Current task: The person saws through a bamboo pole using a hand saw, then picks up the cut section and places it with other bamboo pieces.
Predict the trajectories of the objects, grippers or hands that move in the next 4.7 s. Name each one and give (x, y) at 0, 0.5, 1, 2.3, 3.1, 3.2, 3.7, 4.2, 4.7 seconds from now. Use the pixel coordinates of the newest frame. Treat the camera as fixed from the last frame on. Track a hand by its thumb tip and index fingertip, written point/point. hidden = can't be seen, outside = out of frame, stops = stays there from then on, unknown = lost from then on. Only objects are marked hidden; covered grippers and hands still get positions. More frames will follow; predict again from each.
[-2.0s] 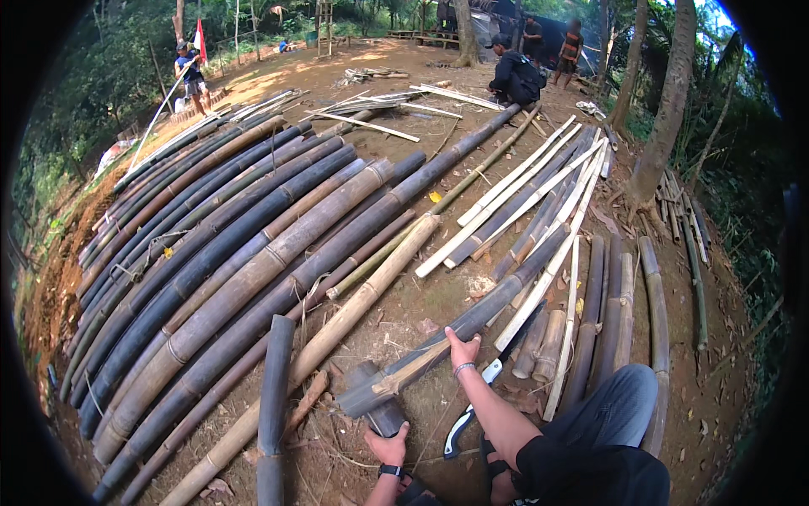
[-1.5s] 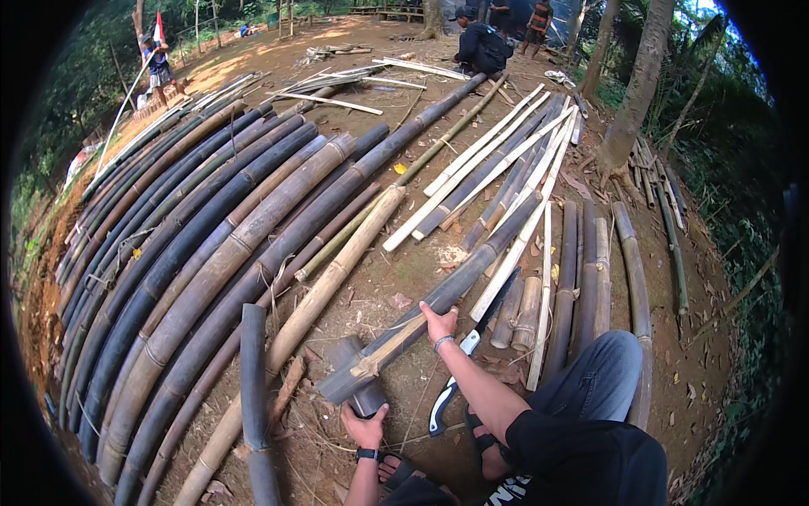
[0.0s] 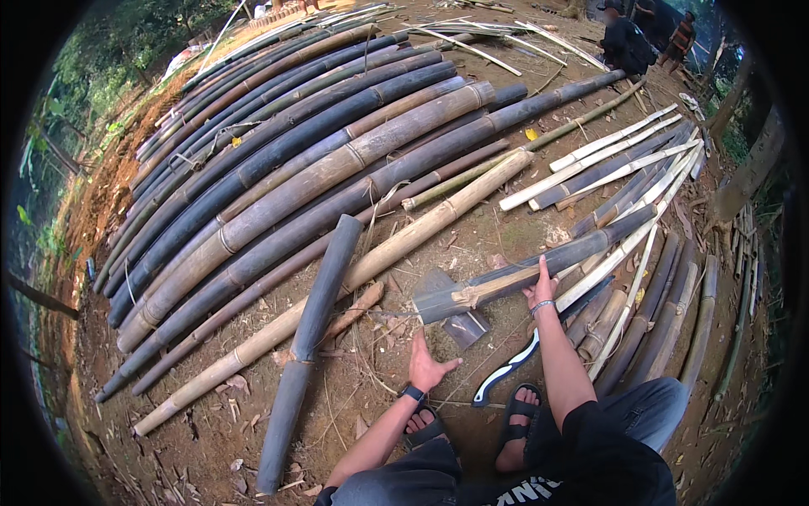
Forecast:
hand saw with white and black handle: (541, 333) (541, 333) (541, 333) (539, 328) (534, 327) (534, 327) (549, 322) (597, 330) (490, 335)
dark bamboo pole with stripped patch: (538, 267) (539, 268) (544, 265) (555, 265) (557, 266) (557, 264) (571, 267) (551, 271) (541, 272)
left hand: (459, 358)/(420, 328) (467, 346)/(442, 317) (414, 357)/(402, 327) (411, 313)/(406, 313) (413, 315)/(409, 317) (413, 316)/(409, 317) (419, 313)/(418, 312) (415, 313)/(408, 314) (420, 314)/(415, 317)
right hand: (540, 257)/(550, 268) (533, 261)/(546, 266) (537, 269)/(536, 278) (520, 345)/(538, 348) (510, 339)/(528, 344) (511, 339)/(527, 344) (531, 338)/(536, 343) (591, 336)/(581, 345) (489, 369)/(495, 365)

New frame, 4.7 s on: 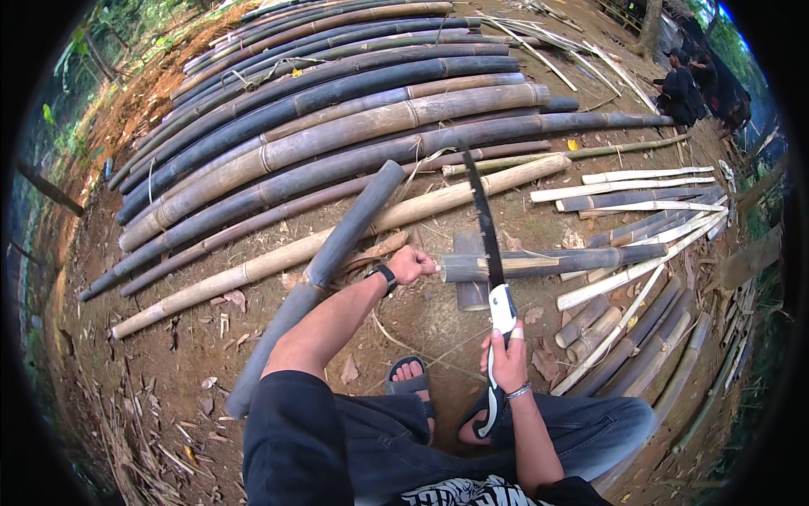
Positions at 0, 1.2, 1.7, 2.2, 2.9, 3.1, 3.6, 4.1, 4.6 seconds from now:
hand saw with white and black handle: (501, 301) (465, 317) (463, 310) (464, 316) (511, 311) (558, 304) (571, 332) (554, 316) (554, 316)
dark bamboo pole with stripped patch: (556, 262) (555, 258) (555, 259) (553, 257) (549, 255) (545, 255) (534, 259) stops
left hand: (438, 269)/(431, 272) (436, 261)/(428, 267) (437, 265)/(429, 269) (436, 257)/(429, 263) (434, 263)/(429, 256) (433, 269)/(432, 261) (430, 289)/(432, 281) (432, 281)/(435, 275) (429, 280)/(435, 274)
right hand: (494, 331)/(499, 330) (464, 349)/(481, 341) (460, 339)/(479, 331) (461, 342)/(479, 334) (501, 339)/(513, 338) (544, 326)/(553, 330) (555, 337)/(565, 342) (517, 292)/(533, 265) (457, 278)/(456, 260)

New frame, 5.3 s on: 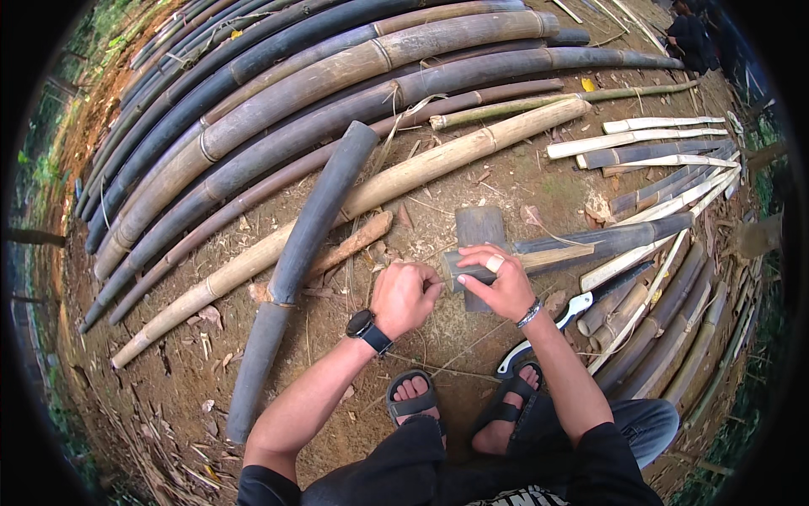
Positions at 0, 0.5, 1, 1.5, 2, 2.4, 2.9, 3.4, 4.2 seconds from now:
dark bamboo pole with stripped patch: (574, 249) (575, 254) (577, 255) (579, 255) (582, 257) (585, 258) (589, 252) (587, 254) (608, 255)
left hand: (438, 287)/(435, 284) (443, 287)/(440, 290) (444, 286)/(441, 289) (444, 285)/(438, 284) (449, 297)/(442, 296) (457, 314)/(449, 302) (454, 294)/(447, 290) (442, 275)/(435, 273) (445, 267)/(434, 272)
right hand: (463, 281)/(465, 264) (464, 281)/(464, 261) (463, 282)/(462, 258) (463, 285)/(460, 255) (463, 286)/(463, 262) (463, 288)/(464, 263) (463, 278)/(464, 256) (460, 276)/(463, 250) (457, 269)/(464, 239)

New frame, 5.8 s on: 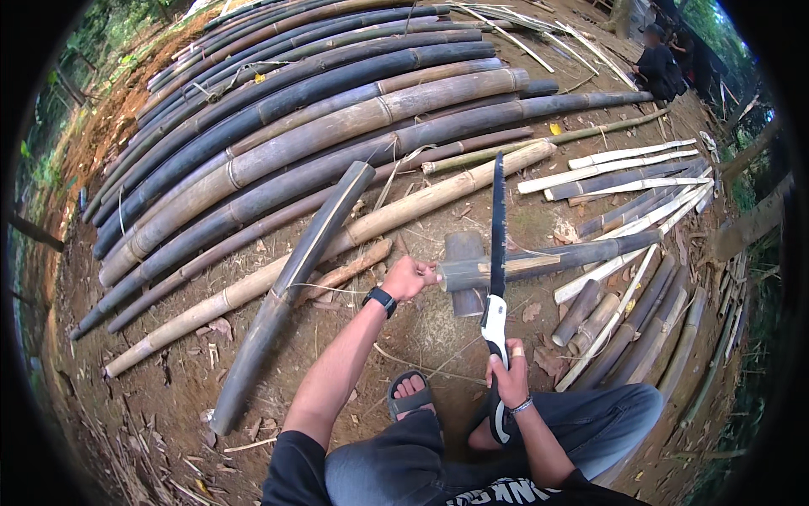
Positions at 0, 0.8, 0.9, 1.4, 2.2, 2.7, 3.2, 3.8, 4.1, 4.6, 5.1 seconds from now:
hand saw with white and black handle: (494, 311) (463, 330) (465, 331) (462, 327) (463, 326) (457, 318) (469, 325) (470, 311) (465, 319) (476, 318) (465, 316)
left hand: (438, 280)/(428, 286) (436, 279)/(425, 281) (437, 280)/(427, 285) (437, 281)/(428, 286) (439, 269)/(428, 276) (431, 265)/(425, 271) (436, 270)/(429, 274) stops
right hand: (490, 358)/(501, 349) (460, 360)/(469, 357) (459, 360)/(469, 356) (457, 354)/(471, 346) (456, 357)/(471, 350) (453, 347)/(468, 338) (468, 360)/(483, 350) (464, 344)/(478, 336) (461, 350)/(475, 344) (464, 350)/(479, 343) (458, 347)/(473, 338)

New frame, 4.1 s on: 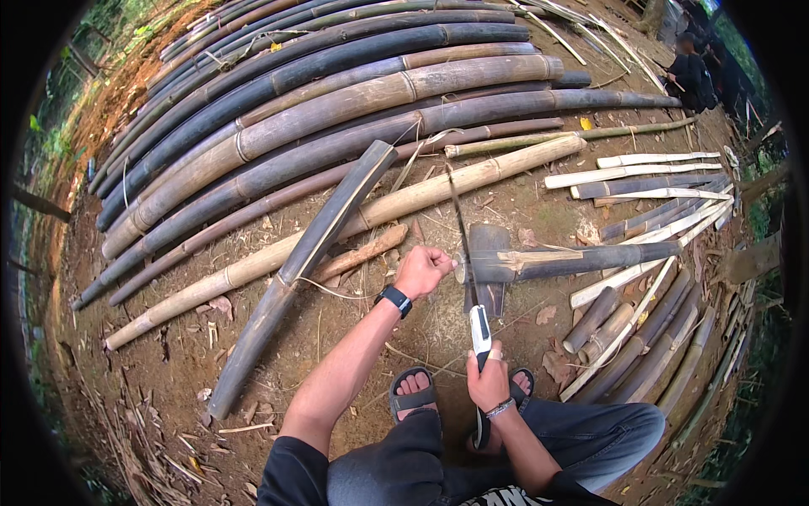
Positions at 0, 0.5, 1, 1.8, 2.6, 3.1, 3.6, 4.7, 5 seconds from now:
hand saw with white and black handle: (479, 320) (491, 320) (479, 317) (482, 307) (538, 326) (525, 325) (570, 313) (552, 258) (552, 258)
dark bamboo pole with stripped patch: (570, 261) (570, 262) (571, 262) (571, 261) (587, 303) stops
dark gray bamboo section: (288, 276) (288, 276) (288, 276) (288, 276) (288, 276) (307, 284) (319, 280) hidden hidden
left hand: (455, 264)/(446, 268) (454, 266)/(445, 270) (454, 267)/(446, 272) (453, 270)/(443, 275) (437, 261)/(424, 250) (329, 300)/(287, 256) (316, 303)/(294, 276) unknown
right hand: (472, 353)/(488, 348) (476, 354)/(492, 348) (470, 350)/(487, 342) (474, 345)/(489, 338) (515, 347)/(524, 342) (503, 343)/(509, 344) (540, 330)/(552, 334) (518, 390)/(631, 269) (625, 397)/(711, 355)

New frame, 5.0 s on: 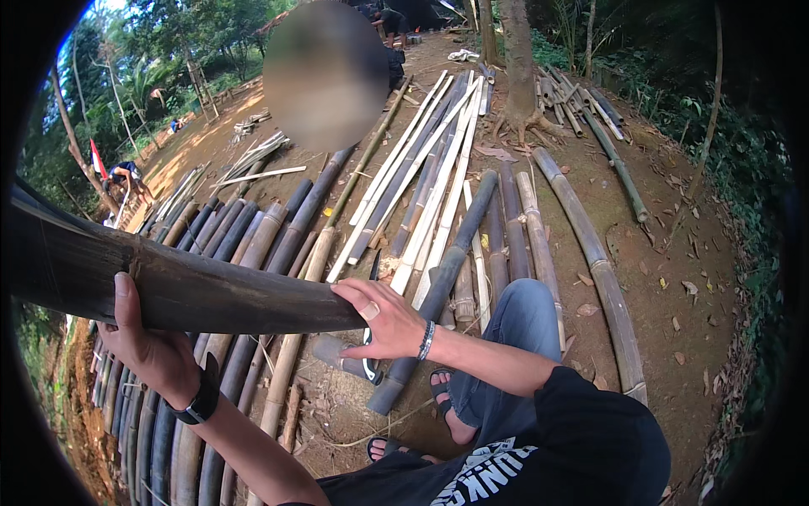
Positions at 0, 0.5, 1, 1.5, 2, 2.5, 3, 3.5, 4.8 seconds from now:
dark bamboo pole with stripped patch: (440, 286) (440, 286) (440, 286) (440, 286) (440, 286) (440, 286) (440, 286) (444, 299) (466, 241)
dark gray bamboo section: (137, 281) (236, 55) (567, 110) (556, 213) (537, 235) (534, 239) (516, 231) (516, 231) hidden
left hand: (115, 282)/(114, 257) (152, 246)/(125, 201) (126, 254)/(120, 224) (198, 332)/(181, 306) (242, 390)/(227, 372) (242, 386)/(230, 373) (246, 390)/(234, 376) (307, 438)/(283, 414) (301, 392)/(286, 387)
right hand: (347, 351)/(338, 286) (455, 254)/(482, 188) (585, 244)/(609, 220) (563, 286)/(584, 277) (546, 302)/(567, 297) (536, 298)/(558, 295) (562, 293)/(570, 290) (464, 269)/(448, 254) (459, 310)/(428, 305)

